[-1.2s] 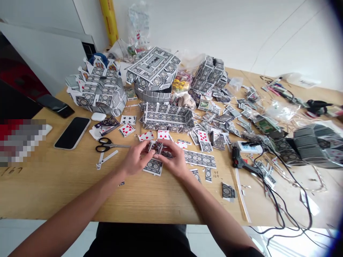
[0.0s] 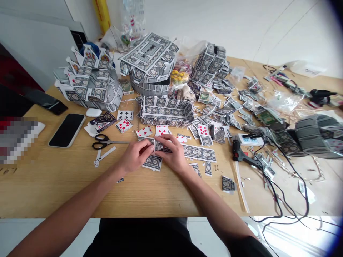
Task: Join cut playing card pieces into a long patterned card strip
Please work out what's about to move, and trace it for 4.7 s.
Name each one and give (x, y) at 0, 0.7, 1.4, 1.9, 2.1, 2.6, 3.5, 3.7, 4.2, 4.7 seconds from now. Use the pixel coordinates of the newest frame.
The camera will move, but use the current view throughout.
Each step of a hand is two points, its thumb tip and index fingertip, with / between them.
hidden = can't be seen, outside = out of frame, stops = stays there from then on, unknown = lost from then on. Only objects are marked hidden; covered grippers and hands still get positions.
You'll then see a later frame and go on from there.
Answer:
long patterned card strip: (185, 151) (184, 151) (184, 151) (184, 151) (186, 150) (182, 150) (175, 148) (175, 148) (189, 150) (189, 154)
small cut card piece: (152, 145) (152, 145) (152, 146) (152, 145) (150, 140) (132, 128) hidden hidden (150, 165) (150, 165)
larger patterned card piece: (153, 163) (153, 163) (153, 163) (153, 163) (153, 163) (153, 163) (152, 164) (149, 161) (128, 143) (133, 144)
left hand: (155, 147)/(149, 155) (154, 147)/(148, 155) (152, 148)/(145, 155) (155, 150)/(147, 157) (148, 143)/(141, 150) (130, 130)/(125, 135) (154, 172)/(159, 156) (155, 164)/(155, 157) (138, 136)/(132, 140) (146, 145)/(138, 144)
right hand: (153, 151)/(154, 137) (153, 152)/(153, 137) (152, 153)/(151, 139) (152, 153)/(151, 140) (154, 151)/(156, 135) (154, 150)/(153, 144) (158, 149)/(156, 139) (159, 152)/(156, 140) (169, 157)/(162, 141) (156, 156)/(155, 141)

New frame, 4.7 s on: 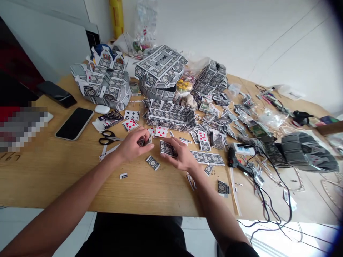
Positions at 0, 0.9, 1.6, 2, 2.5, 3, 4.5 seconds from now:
larger patterned card piece: (144, 141) (150, 149) (146, 155) (145, 156) (145, 156) (146, 150) (151, 150)
left hand: (153, 144)/(145, 143) (153, 154)/(154, 149) (154, 150)/(149, 148) (154, 149)/(149, 149) (153, 149)/(148, 150) (150, 149)/(149, 148) (155, 151)/(151, 152)
right hand: (162, 156)/(161, 141) (159, 159)/(160, 143) (154, 162)/(155, 146) (154, 163)/(155, 146) (154, 163)/(154, 148) (155, 161)/(156, 144) (156, 161)/(157, 145)

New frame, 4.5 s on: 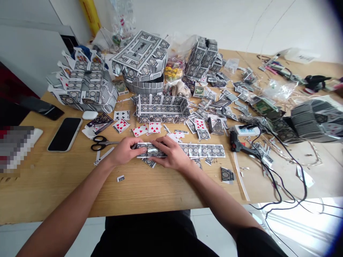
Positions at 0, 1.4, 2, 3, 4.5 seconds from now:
long patterned card strip: (185, 150) (186, 147) (187, 148) (194, 151) (192, 151)
left hand: (148, 150)/(145, 151) (143, 143)/(142, 143) (142, 149)/(140, 149) (145, 147)/(142, 145) (152, 149)/(150, 147)
right hand: (149, 160)/(149, 143) (152, 154)/(150, 137) (151, 159)/(150, 140) (160, 144)/(159, 144) (159, 146)/(158, 145)

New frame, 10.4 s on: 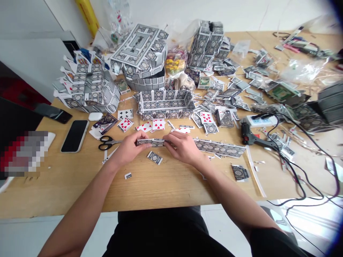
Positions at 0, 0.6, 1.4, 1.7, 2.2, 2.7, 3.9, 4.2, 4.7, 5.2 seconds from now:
long patterned card strip: (198, 145) (197, 145) (197, 144) (196, 145) (193, 145) (184, 142) (178, 139) (178, 140) (179, 140) (194, 145)
larger patterned card piece: (144, 142) (142, 142) (145, 142) (146, 142) (144, 139) (138, 135) (134, 131) (136, 133) (138, 135) (151, 146)
left hand: (152, 145)/(148, 143) (152, 145)/(148, 145) (150, 146)/(149, 144) (151, 144)/(147, 143) (151, 142)/(149, 138) (148, 138)/(143, 136) (144, 134)/(137, 133) (146, 136)/(141, 135) (148, 137)/(143, 135) (161, 151)/(155, 146)
right hand: (166, 142)/(163, 142) (165, 142)/(162, 143) (165, 143)/(161, 141) (165, 147)/(160, 136) (162, 149)/(158, 134) (163, 149)/(162, 132) (174, 128)/(176, 136) (174, 128)/(176, 136) (172, 129)/(175, 136) (160, 142)/(159, 143)

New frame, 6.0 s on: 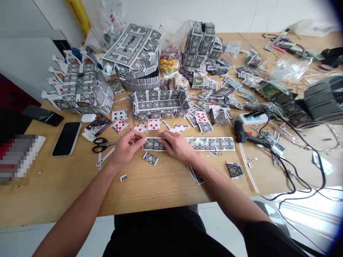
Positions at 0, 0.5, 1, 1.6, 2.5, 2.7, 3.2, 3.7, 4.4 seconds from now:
larger patterned card piece: (136, 140) (131, 144) (140, 141) (141, 140) (140, 139) (141, 139) (141, 138) (145, 140) (147, 143)
left hand: (147, 139)/(144, 140) (132, 148)/(142, 134) (136, 145)/(146, 135) (142, 144)/(144, 135) (143, 144)/(136, 146) (143, 144)/(138, 145) (145, 144)/(147, 130) (148, 146)/(150, 132) (150, 148)/(151, 138)
right hand: (159, 140)/(157, 141) (160, 139)/(159, 142) (163, 136)/(161, 140) (164, 135)/(161, 138) (164, 135)/(163, 140) (164, 135)/(164, 140) (164, 135)/(164, 140) (159, 140)/(153, 132) (157, 146)/(151, 137)

